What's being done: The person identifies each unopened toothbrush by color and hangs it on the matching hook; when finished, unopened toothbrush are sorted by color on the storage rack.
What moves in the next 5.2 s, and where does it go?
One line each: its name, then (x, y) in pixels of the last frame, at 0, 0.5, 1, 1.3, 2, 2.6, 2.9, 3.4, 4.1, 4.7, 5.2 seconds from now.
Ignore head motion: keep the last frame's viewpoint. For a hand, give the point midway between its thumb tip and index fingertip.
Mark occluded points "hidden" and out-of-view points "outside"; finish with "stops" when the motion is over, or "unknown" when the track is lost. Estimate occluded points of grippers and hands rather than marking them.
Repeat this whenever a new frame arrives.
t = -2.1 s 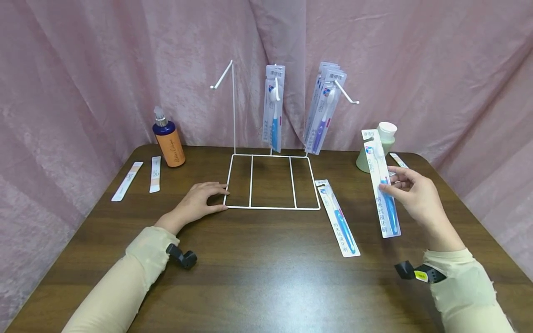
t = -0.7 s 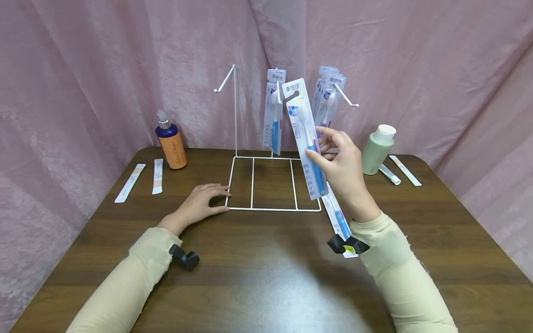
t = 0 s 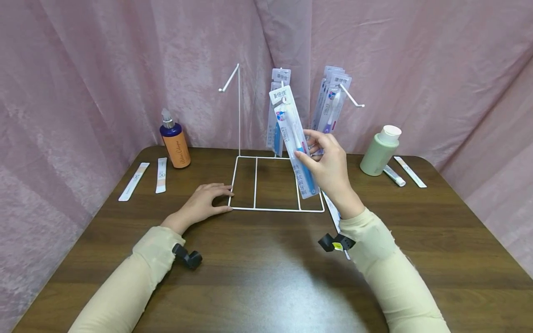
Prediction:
packaged blue toothbrush: (295, 143) (289, 134) (283, 125) (282, 121) (275, 117) stops
right hand: (296, 142) (292, 134) (287, 124) (286, 122) (289, 125) (311, 135) (324, 142) (337, 166) (339, 197) (335, 214) (334, 215)

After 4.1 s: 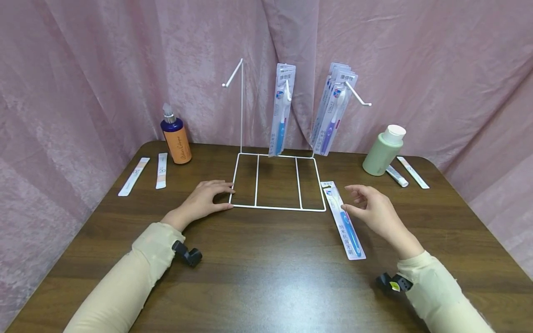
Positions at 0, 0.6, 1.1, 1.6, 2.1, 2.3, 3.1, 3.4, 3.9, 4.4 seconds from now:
packaged blue toothbrush: (342, 218) (342, 219) (341, 219) (344, 217) (349, 218) (350, 218) (364, 199) (370, 184) (383, 154) (366, 136)
right hand: (342, 197) (337, 214) (336, 214) (341, 214) (345, 215) (347, 214) (363, 194) (371, 179) (385, 154) (367, 138)

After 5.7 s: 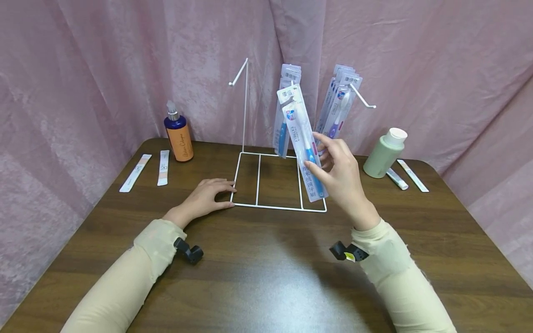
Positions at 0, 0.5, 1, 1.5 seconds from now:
packaged blue toothbrush: (303, 143) (300, 139) (294, 130) hidden
right hand: (307, 148) (302, 143) (296, 137) unknown

